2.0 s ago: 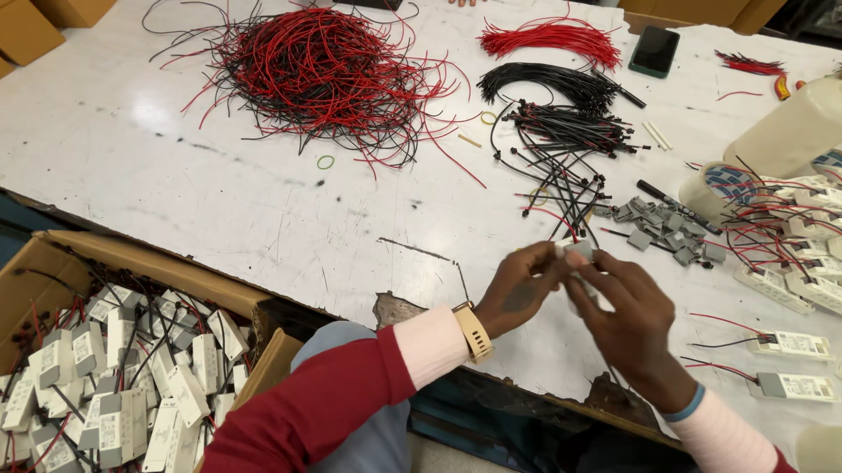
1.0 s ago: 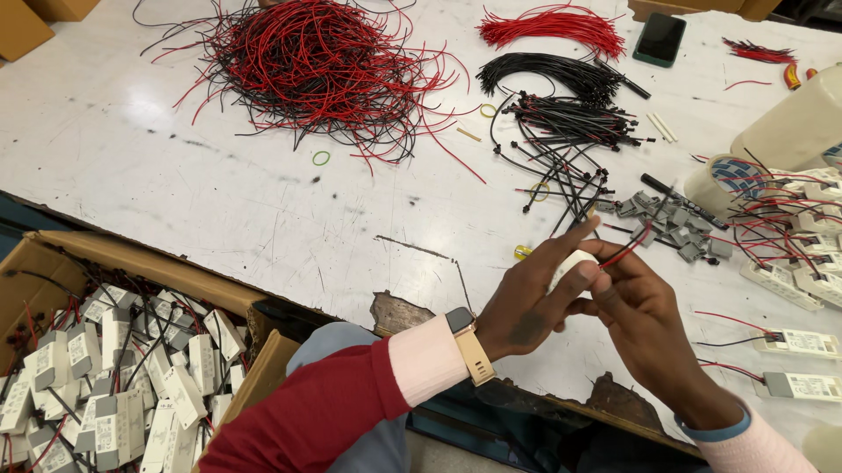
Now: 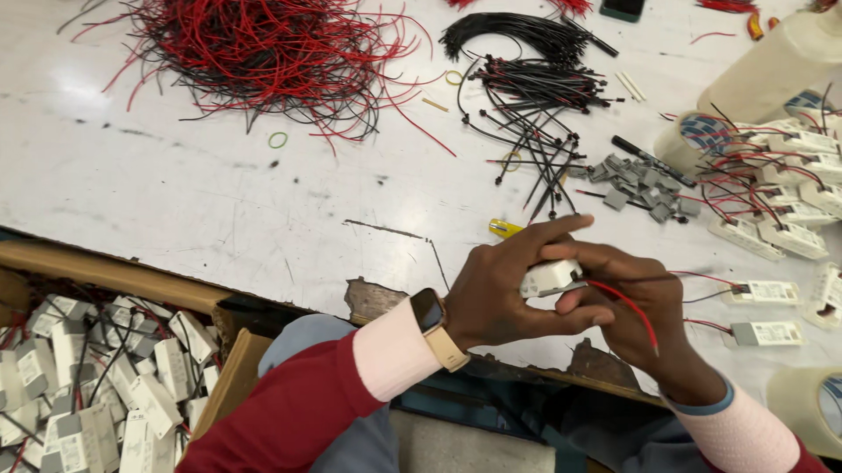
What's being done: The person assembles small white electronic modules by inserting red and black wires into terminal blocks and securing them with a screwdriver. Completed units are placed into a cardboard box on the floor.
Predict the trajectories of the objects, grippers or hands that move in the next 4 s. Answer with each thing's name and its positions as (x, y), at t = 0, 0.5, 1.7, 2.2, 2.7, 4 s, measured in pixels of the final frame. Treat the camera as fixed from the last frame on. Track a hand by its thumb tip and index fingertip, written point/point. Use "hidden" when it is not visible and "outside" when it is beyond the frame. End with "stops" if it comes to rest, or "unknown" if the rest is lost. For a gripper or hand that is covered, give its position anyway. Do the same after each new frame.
white module with grey caps and wires: (550, 279) (548, 291) (546, 282) (370, 213) (42, 307) (42, 307)
left hand: (600, 318)/(577, 223) (598, 320)/(587, 271) (592, 312)/(571, 245) (359, 188)/(377, 185) outside (123, 308)/(53, 307)
right hand: (573, 290)/(559, 254) (580, 293)/(572, 278) (575, 294)/(556, 274) (524, 287)/(521, 281) (510, 303)/(518, 292) (567, 283)/(569, 254)

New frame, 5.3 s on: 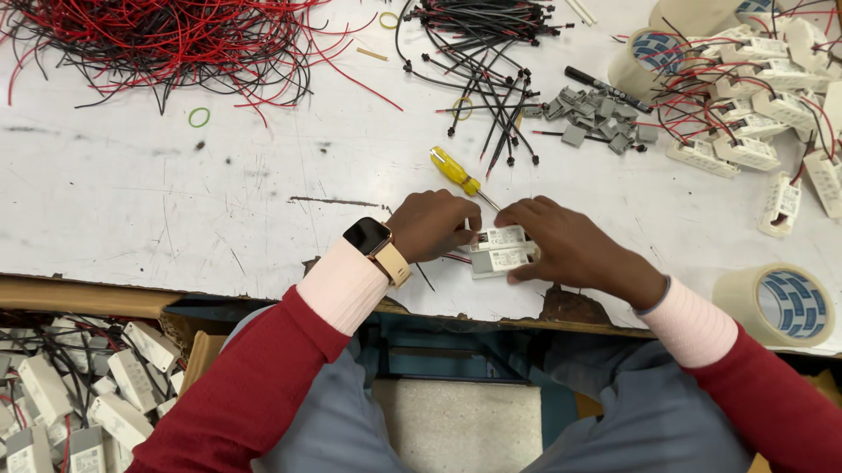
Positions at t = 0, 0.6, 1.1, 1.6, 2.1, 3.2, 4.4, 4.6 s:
white electronic module with wires: (499, 238) (487, 231) (490, 238) (490, 241) (488, 243) (478, 237) (513, 186) (493, 214)
white module with one grey cap: (504, 260) (512, 281) stops
yellow-handled screwdriver: (471, 187) (471, 187) (471, 187) (471, 187) (471, 187) (464, 203) stops
small grey terminal cap: hidden hidden hidden (555, 166) (482, 238) hidden (515, 195) (494, 232)
short red wire: hidden hidden hidden hidden hidden hidden (550, 158) (566, 177)
left hand: (471, 238)/(469, 233) (458, 225)/(452, 222) (460, 224)/(452, 226) (458, 228)/(446, 228) (456, 234)/(454, 233) (466, 215)/(458, 207) (520, 214)/(492, 162) (538, 257)/(509, 158)
right hand: (514, 283)/(498, 225) (575, 214)/(563, 192) (547, 150)/(573, 149) (546, 175)/(553, 153) (479, 255)/(469, 226) (487, 249)/(475, 229) (532, 200)/(518, 160) (529, 224)/(515, 188)

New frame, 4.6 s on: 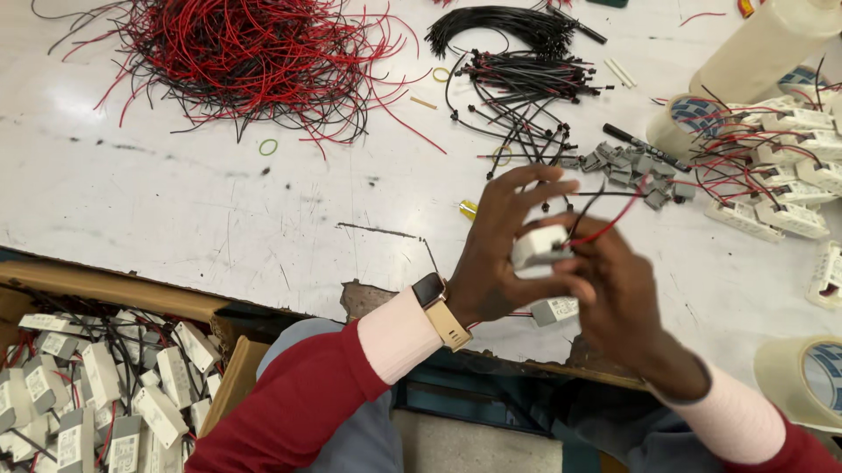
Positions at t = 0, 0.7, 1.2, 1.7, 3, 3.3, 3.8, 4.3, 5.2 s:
white electronic module with wires: (541, 248) (535, 263) (543, 273) (545, 287) (569, 239) (562, 249) (557, 286) (491, 205) (464, 193)
yellow-handled screwdriver: (472, 212) (472, 212) (472, 212) (472, 212) (472, 212) (472, 212) (472, 212) (472, 212) (582, 229)
small grey terminal cap: (539, 267) (539, 276) (542, 286) (543, 302) (572, 248) (578, 250) (544, 254) (485, 201) (462, 189)
short red wire: (613, 221) (604, 210) (607, 229) (621, 247) (495, 165) (474, 166) (516, 261) stops
left hand: (583, 292)/(560, 199) (597, 290)/(577, 245) (593, 300)/(574, 268) (595, 320)/(569, 288) (501, 198)/(510, 195) (492, 192)/(499, 188) (507, 246)/(498, 239) (513, 211)/(496, 189) (480, 189)/(474, 183)
right hand: (573, 263)/(561, 227) (570, 278)/(552, 247) (579, 286)/(551, 271) (588, 303)/(557, 288) (582, 249)/(567, 221) (570, 262)/(554, 231) (554, 246)/(542, 237) (550, 237)/(547, 233) (649, 209)/(642, 209)

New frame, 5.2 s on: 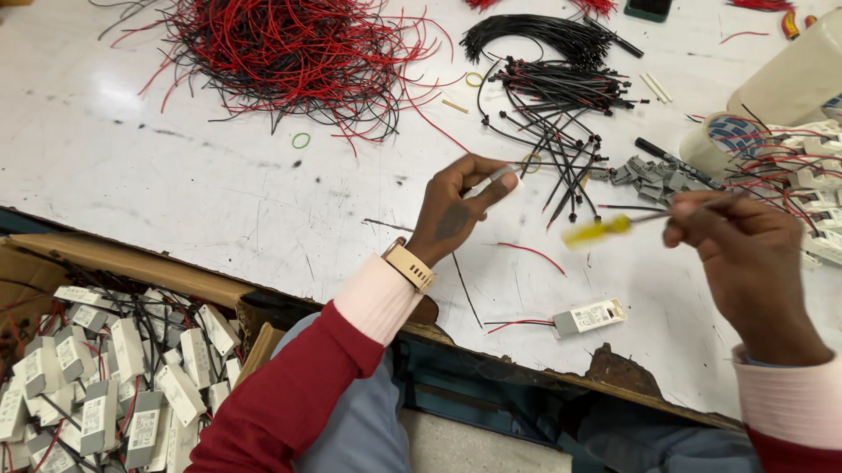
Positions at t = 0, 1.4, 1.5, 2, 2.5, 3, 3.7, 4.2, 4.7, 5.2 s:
white electronic module with wires: (492, 184) (537, 245) (533, 238) (520, 261) (477, 251) (473, 227) (520, 255) (529, 259) stops
yellow-handled screwdriver: (624, 223) (678, 294) (683, 284) (670, 287) stops
small grey terminal cap: (492, 179) (552, 226) (544, 221) (530, 236) (498, 231) (450, 182) (524, 186) stops
short red wire: (534, 252) (534, 252) (534, 252) (534, 252) (553, 244) (605, 207) (580, 225) (572, 214) (537, 251) (510, 229)
left hand: (512, 179)/(504, 174) (546, 215)/(544, 229) (543, 210)/(536, 217) (540, 226)/(535, 225) (505, 218)/(502, 217) (448, 173)/(446, 175) (524, 236)/(534, 219) (547, 226)/(550, 221) (533, 258)/(525, 251) (507, 236)/(503, 233)
right hand: (687, 211)/(679, 211) (587, 243)/(590, 230) (596, 239)/(599, 227) (601, 262)/(601, 254) (554, 254)/(561, 252) (596, 234)/(590, 236) (568, 246)/(562, 250) (571, 240)/(559, 233) (560, 253)/(557, 256) (537, 279)/(531, 250)

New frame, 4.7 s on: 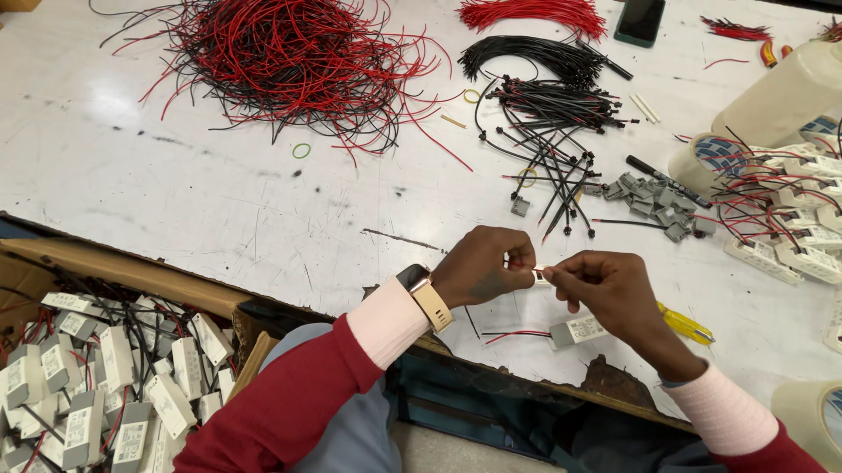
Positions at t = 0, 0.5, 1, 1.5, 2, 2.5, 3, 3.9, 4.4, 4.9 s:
white electronic module with wires: (529, 276) (528, 280) (567, 289) (567, 289) (567, 289) (567, 289) (567, 289) (577, 290) (570, 290) (561, 286)
yellow-handled screwdriver: (666, 315) (666, 315) (652, 307) (682, 233) (691, 222) (650, 228) (638, 229) (642, 229) (625, 250) (626, 289)
short red wire: (537, 269) (509, 249) (512, 261) (526, 277) (531, 271) (541, 279) (547, 279) (547, 279) (540, 276) (542, 274)
left hand: (529, 277)/(521, 270) (503, 255)/(500, 252) (503, 268)/(497, 265) (521, 283)/(519, 278) (522, 278)/(519, 271) (526, 287)/(523, 280) (531, 287)/(527, 280) (534, 288)/(529, 285) (535, 281)/(521, 281) (532, 272)/(522, 277)
right hand: (554, 273)/(552, 275) (533, 298)/(527, 270) (659, 328)/(656, 302) (696, 249)/(703, 229) (744, 172)/(714, 182) (671, 189)/(647, 238) (638, 200)/(630, 243) (636, 211)/(626, 252) (596, 257)/(619, 268) (558, 303)/(563, 277)

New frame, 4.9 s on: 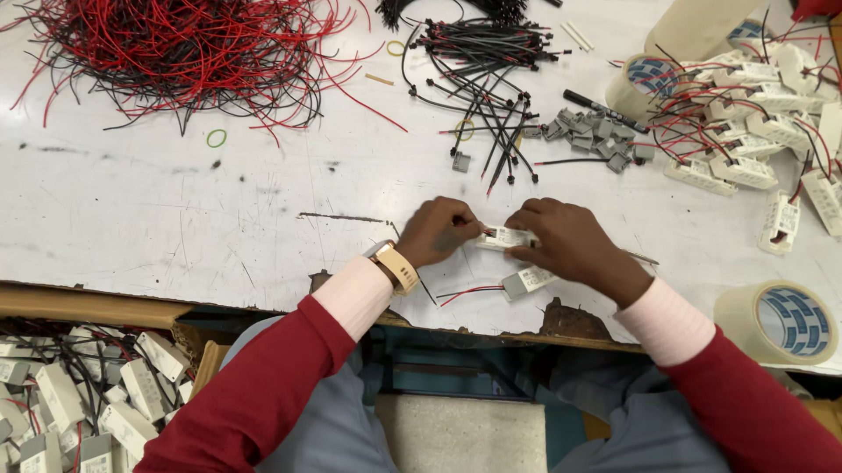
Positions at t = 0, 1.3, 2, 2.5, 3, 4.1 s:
white electronic module with wires: (508, 239) (504, 234) (502, 243) (501, 244) (499, 246) (510, 207)
small grey terminal cap: (460, 162) (494, 197) (491, 240) (492, 241) (487, 244) (528, 210)
short red wire: (484, 231) hidden (475, 242) (477, 242) hidden (575, 204)
left hand: (481, 229)/(473, 235) (497, 192)/(492, 201) (472, 242)/(464, 241) (472, 243)/(467, 241) (472, 243)/(465, 240) (538, 246)/(510, 165)
right hand: (508, 256)/(510, 229) (503, 218)/(498, 192) (482, 260)/(481, 230) (486, 260)/(485, 230) (482, 260)/(485, 232) (522, 221)/(520, 185)

